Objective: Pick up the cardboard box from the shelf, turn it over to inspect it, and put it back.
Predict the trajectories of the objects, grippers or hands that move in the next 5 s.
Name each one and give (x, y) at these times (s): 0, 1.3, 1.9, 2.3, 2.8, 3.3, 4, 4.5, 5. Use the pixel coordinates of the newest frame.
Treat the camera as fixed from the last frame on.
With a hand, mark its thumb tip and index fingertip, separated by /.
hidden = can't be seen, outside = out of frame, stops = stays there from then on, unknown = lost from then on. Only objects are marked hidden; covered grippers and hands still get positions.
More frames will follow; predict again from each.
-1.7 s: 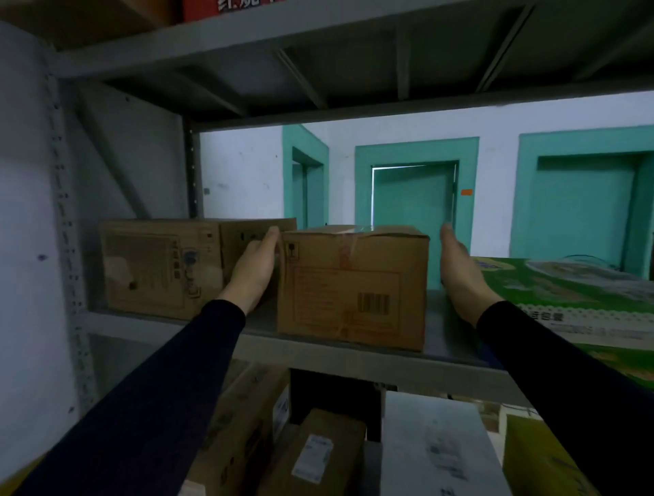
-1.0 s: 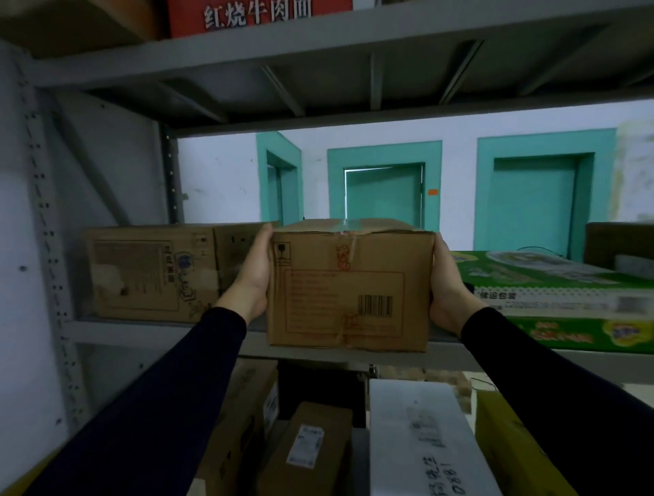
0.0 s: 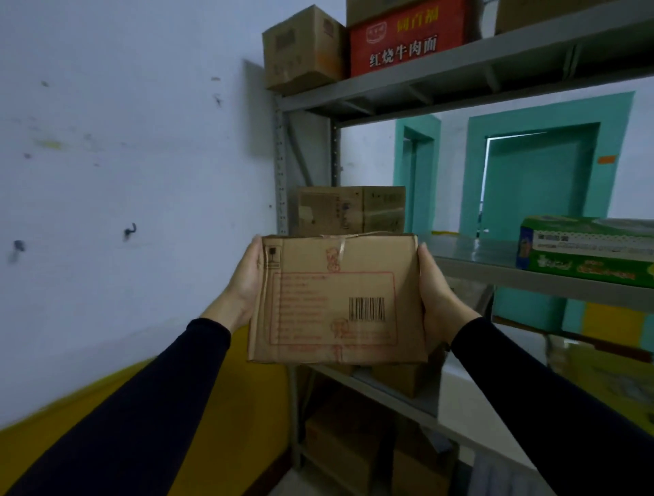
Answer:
cardboard box with red print: (338, 299) (312, 353) (319, 328) (312, 317) (315, 331) (320, 316) (325, 331) (320, 344) (315, 316)
left hand: (259, 233)/(298, 251) (245, 302)/(250, 315) (249, 343)/(257, 316) (259, 316)/(260, 302) (254, 296)/(257, 296) (229, 269)/(263, 295) (266, 320)/(271, 309) (261, 338)/(265, 315) (254, 330)/(258, 315)
right hand: (421, 244)/(386, 275) (397, 303)/(366, 325) (374, 334)/(373, 324) (368, 349)/(369, 311) (398, 306)/(371, 312) (413, 299)/(381, 316) (400, 307)/(366, 330) (390, 313)/(367, 332) (362, 342)/(364, 348)

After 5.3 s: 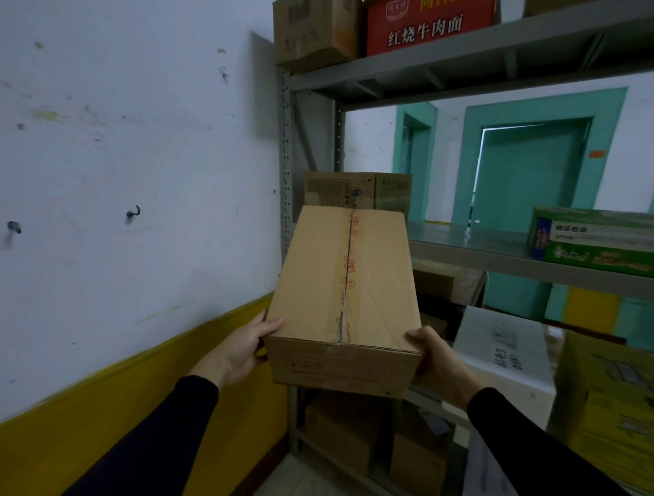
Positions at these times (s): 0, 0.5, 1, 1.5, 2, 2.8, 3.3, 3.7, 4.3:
cardboard box with red print: (345, 303) (342, 326) (343, 327) (353, 298) (361, 268) (352, 295) (351, 312) (352, 311) (344, 300)
left hand: (291, 316)/(289, 304) (272, 312)/(284, 325) (270, 321)/(283, 330) (326, 284)/(334, 295) (318, 297)/(317, 282) (265, 291)/(271, 313) (279, 286)/(294, 304) (299, 288)/(304, 294) (285, 284)/(296, 299)
right hand: (405, 330)/(397, 335) (413, 308)/(397, 307) (415, 312)/(393, 327) (378, 324)/(388, 320) (379, 333)/(389, 312) (432, 304)/(410, 309) (432, 290)/(414, 312) (401, 287)/(407, 316) (421, 303)/(415, 320)

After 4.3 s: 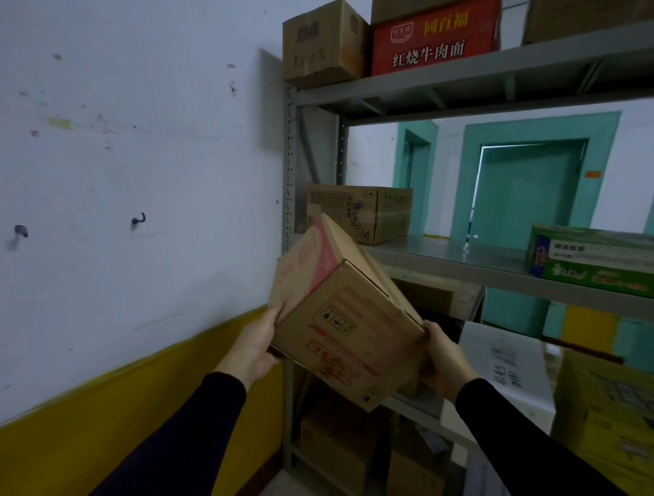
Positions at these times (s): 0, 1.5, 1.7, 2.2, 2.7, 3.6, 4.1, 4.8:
cardboard box with red print: (345, 313) (378, 286) (390, 270) (424, 275) (465, 248) (465, 240) (466, 238) (463, 234)
left hand: (288, 295)/(298, 310) (338, 264)/(339, 264) (312, 262)/(285, 268) (365, 256)/(375, 262) (418, 224)/(426, 221) (409, 200)/(427, 213) (411, 214)/(426, 222) (396, 202)/(401, 207)
right hand: (422, 318)/(416, 335) (430, 303)/(424, 303) (474, 295)/(453, 292) (545, 281)/(522, 288) (593, 251)/(558, 249) (511, 216)/(489, 221) (506, 208)/(490, 218) (485, 198)/(487, 200)

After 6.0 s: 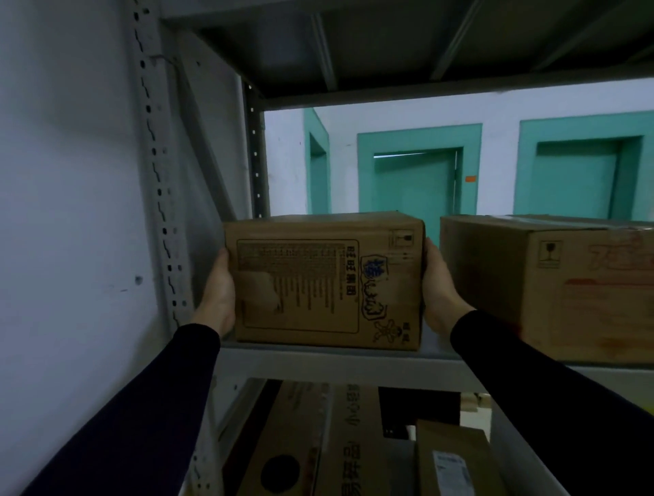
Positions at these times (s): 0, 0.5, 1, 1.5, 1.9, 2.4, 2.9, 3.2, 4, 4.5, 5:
cardboard box with blue logo and cartoon: (325, 282) (371, 302) outside hidden hidden hidden hidden hidden hidden hidden hidden
right hand: (427, 242)/(386, 254) (510, 237)/(452, 256) outside unknown

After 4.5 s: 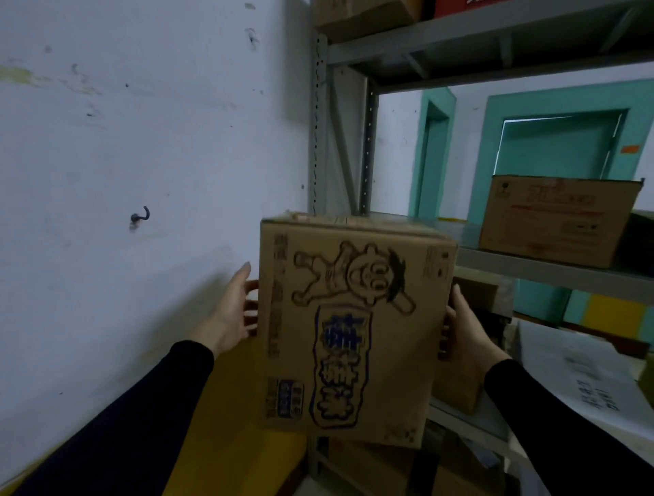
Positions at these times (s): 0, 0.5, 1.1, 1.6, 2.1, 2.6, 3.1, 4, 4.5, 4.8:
cardboard box with blue logo and cartoon: (352, 327) (346, 315) (345, 336) (347, 339) (344, 328) (342, 315) (338, 308) (340, 322) (343, 299) (348, 284)
left hand: (252, 265)/(277, 284) (252, 265)/(286, 286) (250, 264)/(282, 287) (265, 291)/(281, 300) (269, 311)/(283, 292) (254, 319)/(274, 293) (274, 312)/(274, 294) (253, 306)/(267, 312) (281, 295)/(286, 301) (314, 270)/(325, 269)
right hand: (452, 285)/(418, 302) (453, 296)/(423, 315) (452, 297)/(420, 313) (448, 296)/(416, 312) (434, 315)/(416, 329) (428, 314)/(409, 328) (433, 302)/(410, 307) (436, 311)/(407, 330) (418, 301)/(407, 307) (383, 308)/(397, 290)

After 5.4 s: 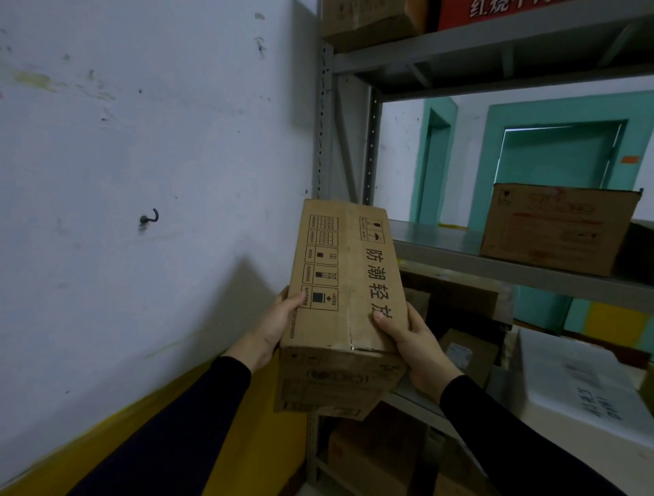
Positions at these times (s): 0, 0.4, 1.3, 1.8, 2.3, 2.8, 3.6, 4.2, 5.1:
cardboard box with blue logo and cartoon: (342, 307) (347, 281) (342, 293) (343, 287) (340, 266) (343, 289) (356, 246) (426, 223) (384, 205)
left hand: (307, 294)/(312, 291) (291, 278)/(301, 282) (259, 279)/(266, 284) (243, 263)/(255, 263) (266, 262)/(273, 276) (294, 270)/(283, 266) (265, 258)/(279, 259) (336, 203)/(367, 212) (339, 183)/(351, 188)
right hand: (374, 314)/(387, 297) (409, 297)/(408, 288) (434, 268)/(410, 284) (422, 284)/(415, 296) (426, 307)/(425, 310) (406, 305)/(377, 318) (451, 277)/(438, 280) (541, 224)/(509, 219) (440, 183)/(423, 192)

